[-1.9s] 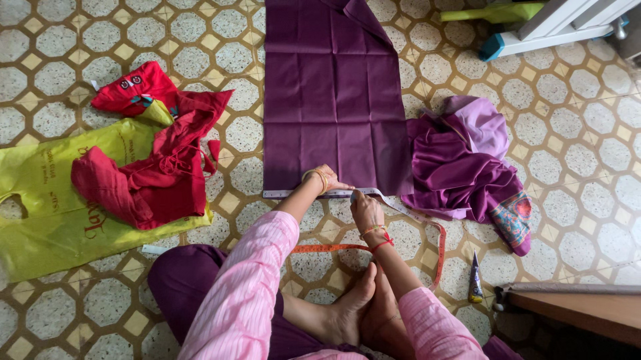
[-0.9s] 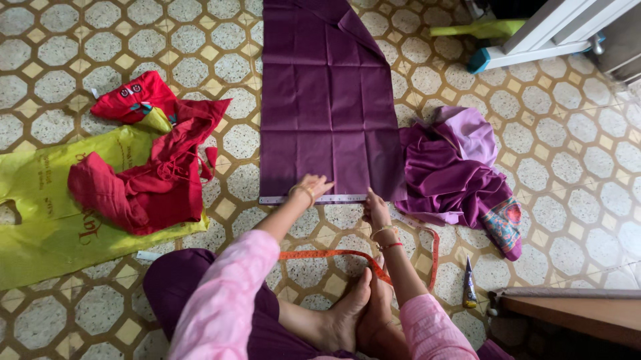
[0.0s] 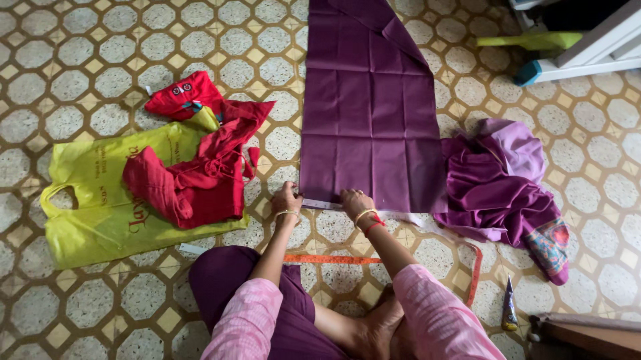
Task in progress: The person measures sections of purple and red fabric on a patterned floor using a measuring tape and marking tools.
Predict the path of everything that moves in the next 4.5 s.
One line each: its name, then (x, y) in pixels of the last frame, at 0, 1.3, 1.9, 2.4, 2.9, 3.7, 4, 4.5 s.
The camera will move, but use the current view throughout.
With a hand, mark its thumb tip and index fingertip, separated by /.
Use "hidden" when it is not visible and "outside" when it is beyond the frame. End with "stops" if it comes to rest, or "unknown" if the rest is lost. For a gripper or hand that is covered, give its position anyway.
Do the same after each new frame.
white and orange measuring tape: (426, 224) (448, 248) (446, 250) (408, 252) (408, 252) (408, 252) (398, 243) (435, 250)
red blouse: (198, 175) (312, 200) (308, 208) (311, 204) (307, 37) (312, 204) stops
left hand: (302, 195)/(293, 187) (324, 182)/(313, 185) (300, 191)/(300, 193) (283, 161)/(290, 158) outside (242, 140)/(227, 117) (252, 188)/(240, 202) (259, 184)/(252, 194)
right hand: (343, 200)/(343, 194) (371, 197)/(373, 195) (353, 221)/(363, 216) (359, 214)/(360, 209) (404, 25)/(407, 14) (383, 145)/(389, 144) (370, 197)/(381, 197) (388, 186)/(395, 187)

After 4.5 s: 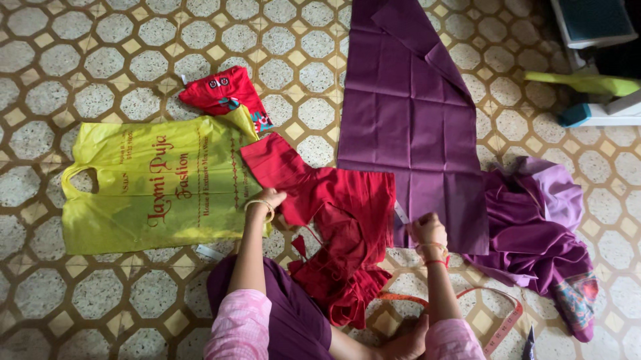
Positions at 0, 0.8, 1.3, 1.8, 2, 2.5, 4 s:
white and orange measuring tape: (461, 293) (469, 288) stops
red blouse: (335, 225) (346, 217) (344, 217) (345, 217) (345, 220) (342, 218) (341, 223)
left hand: (283, 195)/(275, 205) (290, 186)/(290, 174) (295, 188)/(281, 190) (292, 186)/(283, 181) (291, 192)/(276, 193) (287, 186)/(279, 182) (284, 194)/(287, 181)
right hand: (416, 217)/(422, 218) (413, 177)/(418, 183) (405, 179)/(416, 177) (405, 181)/(409, 178) (405, 183)/(410, 180) (409, 188)/(415, 185) (400, 227)/(400, 232)

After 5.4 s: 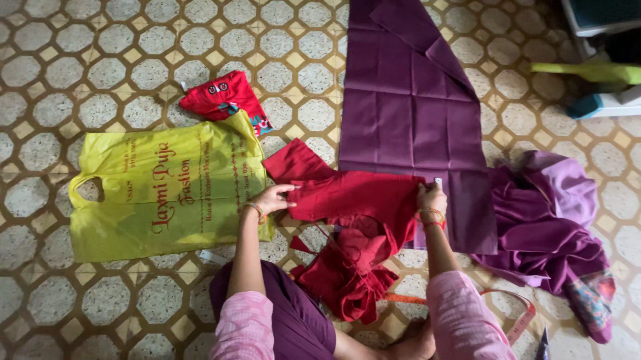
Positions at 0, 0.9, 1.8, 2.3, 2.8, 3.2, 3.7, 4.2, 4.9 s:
white and orange measuring tape: (487, 291) (500, 289) (444, 257) (443, 264) (459, 252) (456, 249) (455, 248) (457, 251) (383, 213)
left hand: (295, 206)/(295, 189) (301, 200)/(306, 183) (294, 195)/(301, 176) (293, 193)/(296, 174) (299, 199)/(291, 204) (292, 193)/(296, 195) (294, 195)/(295, 195) (295, 195)/(296, 193) (290, 197)/(291, 190)
right hand: (416, 182)/(423, 185) (439, 190)/(453, 190) (432, 191)/(440, 191) (429, 189)/(440, 190) (336, 187)/(339, 186) (303, 198)/(312, 195) (303, 197)/(313, 195) (302, 196)/(311, 196) (350, 206)/(353, 201)

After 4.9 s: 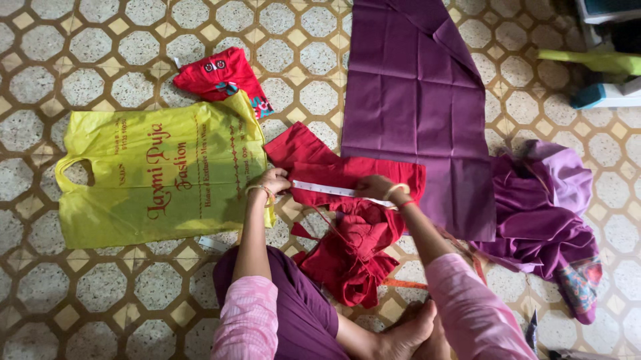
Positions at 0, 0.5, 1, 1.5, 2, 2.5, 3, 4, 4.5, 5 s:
white and orange measuring tape: (386, 203) (418, 217) (417, 218) (426, 201) (405, 187) (406, 187) (404, 187) (414, 192) stops
left hand: (291, 185)/(291, 177) (283, 175)/(275, 163) (280, 171)/(272, 161) (279, 173)/(273, 162) (287, 176)/(282, 169) (280, 182)/(277, 171) (282, 185)/(278, 172) (279, 184)/(275, 172) (279, 182)/(273, 170) (278, 181)/(270, 171)
right hand: (353, 195)/(356, 190) (415, 190)/(422, 190) (410, 196)/(420, 195) (410, 190)/(414, 188) (410, 187)/(411, 184) (415, 184)/(415, 183) (413, 185)/(414, 182) (421, 190)/(421, 185) (418, 191)/(421, 187) (414, 189)/(420, 188)

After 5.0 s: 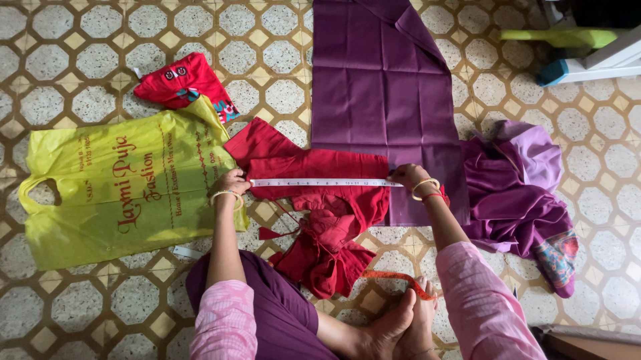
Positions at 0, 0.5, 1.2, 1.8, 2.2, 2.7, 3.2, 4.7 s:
white and orange measuring tape: (388, 183) (385, 185) (386, 185) (386, 186) (385, 185) (384, 184) (384, 183) (404, 172)
left hand: (253, 183)/(245, 173) (249, 178)/(241, 168) (248, 178)/(239, 168) (249, 177)/(239, 168) (249, 177)/(240, 166) (250, 178)/(241, 166) (249, 177)/(240, 165) (323, 232)/(328, 193)
right hand: (389, 178)/(396, 177) (383, 178)/(390, 177) (388, 184)/(395, 180) (394, 185)/(400, 179) (391, 184)/(398, 178) (393, 183)/(397, 178) (393, 184)/(398, 178) (399, 187)/(406, 184)

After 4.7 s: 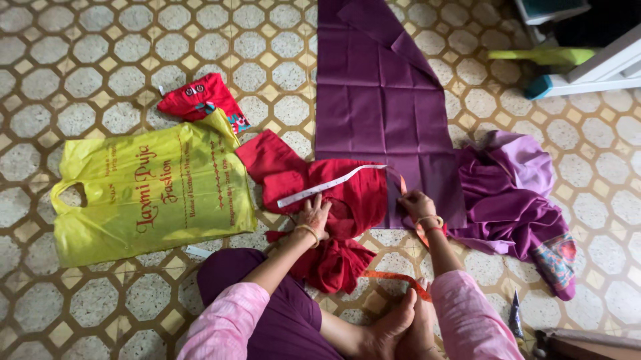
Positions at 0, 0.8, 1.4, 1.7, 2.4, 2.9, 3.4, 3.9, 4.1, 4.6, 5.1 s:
white and orange measuring tape: (401, 182) (399, 188) (356, 175) (343, 161) (337, 218) (333, 226) (334, 241) (334, 243) stops
red blouse: (325, 205) (205, 150) (203, 160) stops
flat folded purple fabric: (382, 115) (382, 115) (377, 121) (379, 128) (374, 131) stops
left hand: (324, 239)/(328, 202) (240, 165)/(236, 174) (321, 202)/(311, 201) (327, 202)/(313, 198) (340, 130)/(337, 132) (326, 224)/(331, 203) (332, 225)/(330, 200) (334, 228)/(331, 200) (333, 226)/(330, 201) (332, 226)/(330, 202) (332, 235)/(332, 205)
right hand: (397, 196)/(404, 193) (402, 194)/(411, 194) (386, 185)/(391, 188) (366, 195)/(364, 201) (338, 219)/(343, 217) (333, 232)/(339, 229) (337, 248)/(343, 243) (336, 250)/(343, 246) (336, 250)/(343, 247) (337, 252)/(343, 248) (339, 255)/(343, 253)

